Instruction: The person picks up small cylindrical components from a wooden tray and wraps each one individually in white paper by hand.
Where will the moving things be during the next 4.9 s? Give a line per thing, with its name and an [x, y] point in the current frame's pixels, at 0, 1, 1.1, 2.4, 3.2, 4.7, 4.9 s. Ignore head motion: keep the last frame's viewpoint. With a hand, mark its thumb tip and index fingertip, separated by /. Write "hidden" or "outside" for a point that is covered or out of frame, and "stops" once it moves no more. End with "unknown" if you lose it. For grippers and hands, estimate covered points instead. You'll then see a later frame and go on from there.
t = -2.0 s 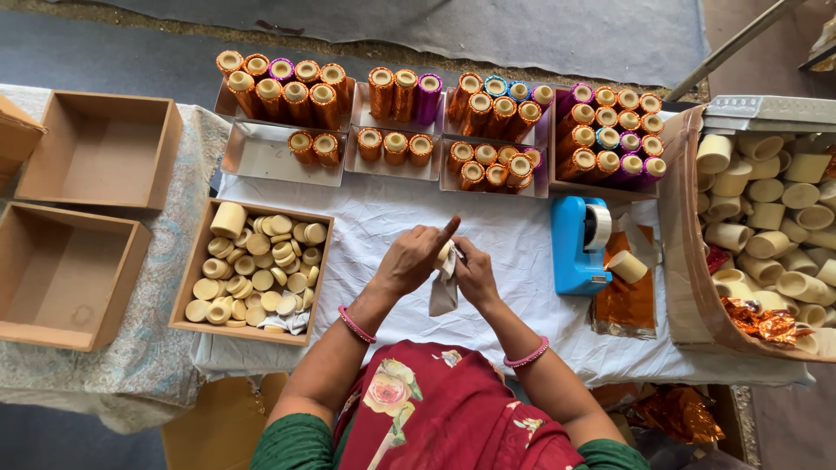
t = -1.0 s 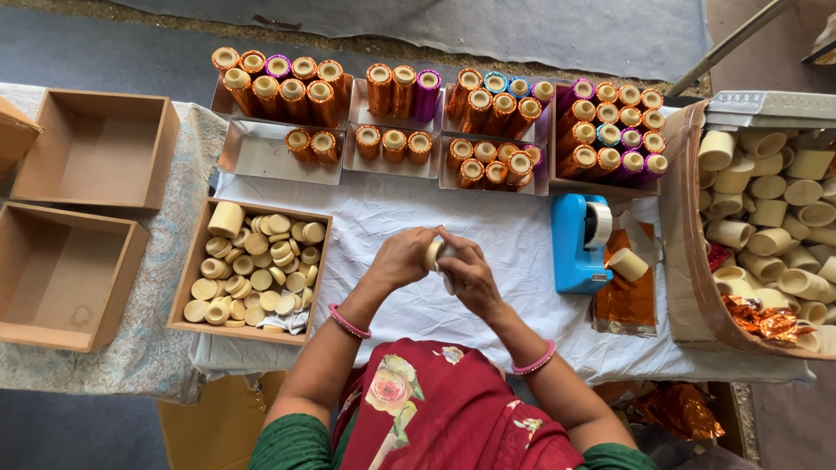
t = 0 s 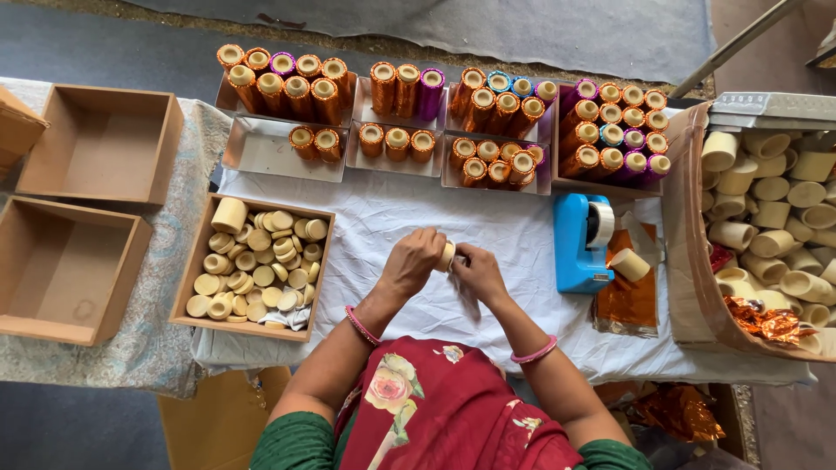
white wiping cloth: [465, 292] [481, 238] [458, 263] [443, 241] [459, 247] [454, 249] [446, 304]
left hand: [431, 251]/[435, 243] [448, 264]/[464, 221] [443, 259]/[464, 226] [431, 228]/[438, 229] [442, 234]/[430, 204] [443, 233]/[423, 200] [463, 256]/[461, 224]
right hand: [448, 259]/[449, 248] [454, 258]/[451, 247] [456, 253]/[453, 244] [426, 275]/[433, 248] [440, 266]/[448, 250] [450, 251]/[454, 242] [463, 238]/[451, 241]

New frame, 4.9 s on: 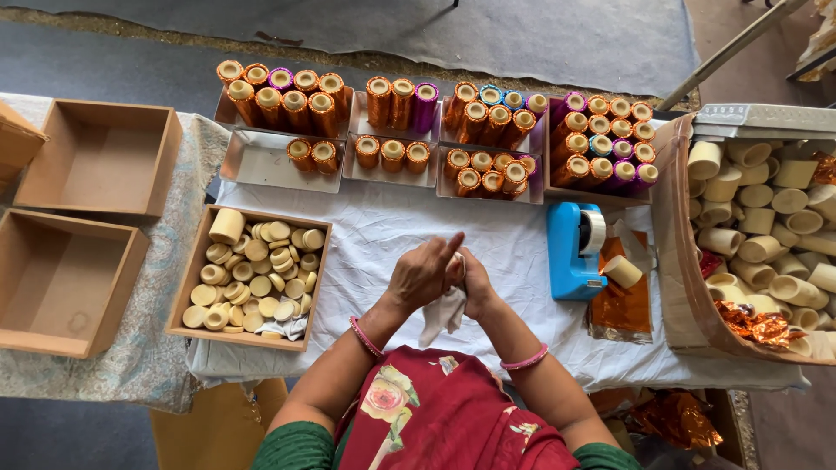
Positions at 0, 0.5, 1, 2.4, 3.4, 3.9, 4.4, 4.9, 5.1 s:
cream cylindrical cup: [453, 265] [448, 266] [442, 267] [427, 245] [437, 252] stops
white wiping cloth: [443, 311] [443, 266] [446, 318] [456, 261] [445, 257] [438, 251] [442, 251] [447, 257] [438, 255]
left hand: [459, 262]/[457, 230] [432, 243]/[442, 239] [434, 253]/[425, 217] [407, 229]/[403, 221] [439, 238]/[419, 203] [422, 246]/[425, 244] [428, 237]/[411, 217] [428, 239]/[403, 212] [429, 240]/[436, 240]
right hand: [459, 245]/[447, 248] [426, 280]/[437, 265] [448, 243]/[427, 264] [451, 266]/[443, 249] [445, 234]/[442, 242] [430, 270]/[427, 256] [442, 245]/[444, 243] [444, 249]/[443, 247] [427, 273]/[439, 254]

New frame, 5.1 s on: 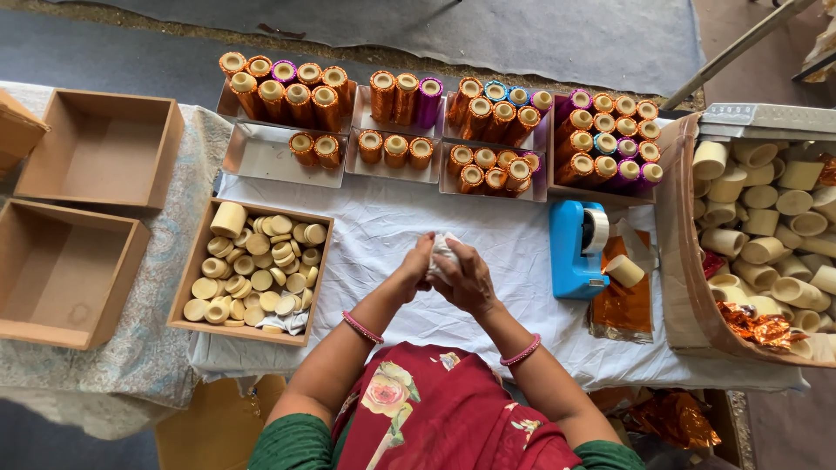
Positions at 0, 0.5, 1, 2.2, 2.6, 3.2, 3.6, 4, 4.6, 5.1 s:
cream cylindrical cup: [437, 251] [439, 250] [450, 258] [430, 246] [432, 244] [432, 246] [428, 239] [429, 240] [426, 238] [424, 234]
white wiping cloth: [441, 251] [447, 245] hidden [446, 240] [446, 237] [452, 234] [448, 236] [451, 231] [446, 236] [444, 236]
left hand: [432, 236]/[438, 236] [441, 239]/[421, 202] [448, 246]/[440, 209] [448, 261]/[403, 199] [450, 252]/[414, 194] [449, 254]/[422, 201] [445, 252]/[414, 197] [449, 249]/[412, 192] [442, 242]/[409, 193] [438, 244]/[407, 192]
right hand: [430, 269]/[442, 249] [453, 240]/[448, 240] [456, 239]/[445, 252] [438, 259]/[440, 232] stops

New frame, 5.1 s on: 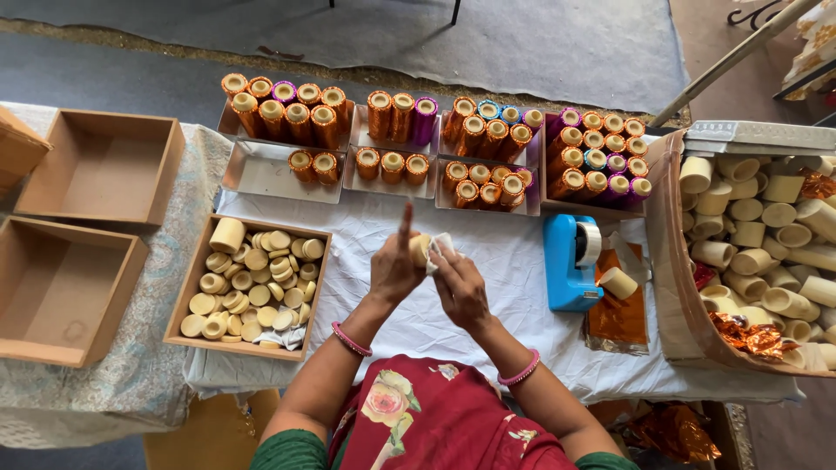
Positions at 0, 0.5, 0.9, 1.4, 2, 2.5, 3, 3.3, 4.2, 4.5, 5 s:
white wiping cloth: [439, 249] [441, 249] [443, 249] [440, 251] [442, 240] [443, 240] [441, 237] [439, 242] [436, 240] [442, 238] [458, 244]
right hand: [436, 269]/[433, 247] [436, 270]/[435, 247] [436, 271]/[436, 242] [435, 277]/[434, 241] [436, 276]/[437, 237] [432, 278]/[435, 236] [432, 276]/[434, 234] [429, 280]/[432, 237] [431, 278]/[431, 238] [431, 275]/[433, 237] [469, 241]/[451, 240]

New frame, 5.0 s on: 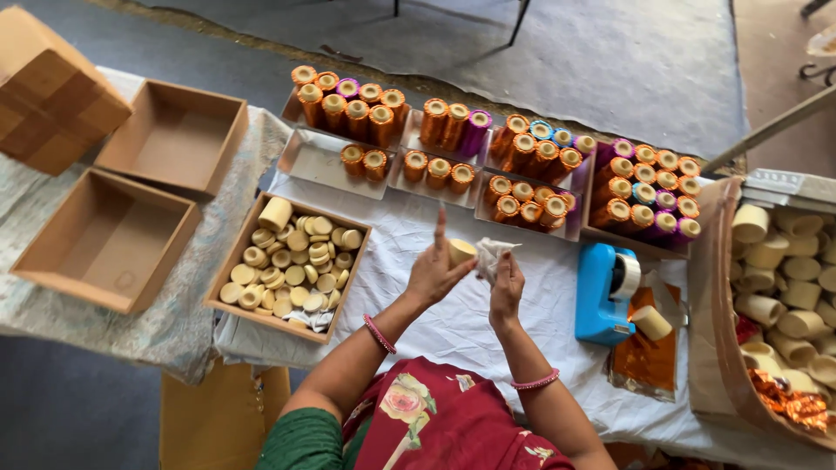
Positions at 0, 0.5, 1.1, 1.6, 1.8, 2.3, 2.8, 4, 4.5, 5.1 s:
cream cylindrical cup: [460, 253] [448, 245] [457, 266] [473, 270] [471, 262] [454, 254] [468, 275] stops
white wiping cloth: [491, 256] [475, 253] [468, 266] [480, 253] [484, 254] [482, 253] [480, 265] [488, 258] stops
left hand: [476, 263]/[436, 210] [462, 245]/[407, 204] [460, 249]/[461, 231] [474, 253]/[453, 209] [479, 260]/[460, 213] [445, 229]/[432, 205] [465, 252]/[454, 214] [471, 253]/[452, 218] stops
right hand: [503, 254]/[485, 251] [474, 268]/[475, 243] [476, 270]/[476, 255] [478, 270]/[475, 254] [480, 263]/[479, 253] [476, 272]/[475, 258] [472, 274]/[468, 267] [485, 272]/[484, 257] stops

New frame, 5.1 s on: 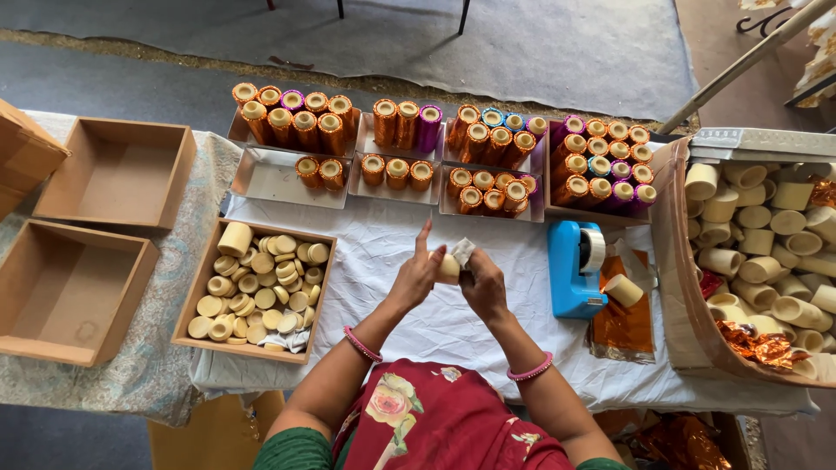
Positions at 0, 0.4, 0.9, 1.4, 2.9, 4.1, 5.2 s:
cream cylindrical cup: [447, 268] [450, 262] [434, 261] [435, 256] [447, 264] [426, 279] [415, 273]
white wiping cloth: [464, 252] [469, 254] [457, 253] [450, 256] [458, 242] [479, 258] [438, 266]
left hand: [441, 248]/[423, 219] [458, 273]/[440, 226] [423, 238]/[422, 226] [427, 239]/[412, 222] [457, 262]/[433, 220] [422, 264]/[431, 280] [402, 252]/[415, 271]
right hand: [464, 267]/[459, 251] [459, 261]/[456, 253] [454, 267]/[449, 259] [450, 269]/[456, 247] [461, 244]/[454, 255] [476, 256]/[473, 255] [447, 258]/[440, 250]

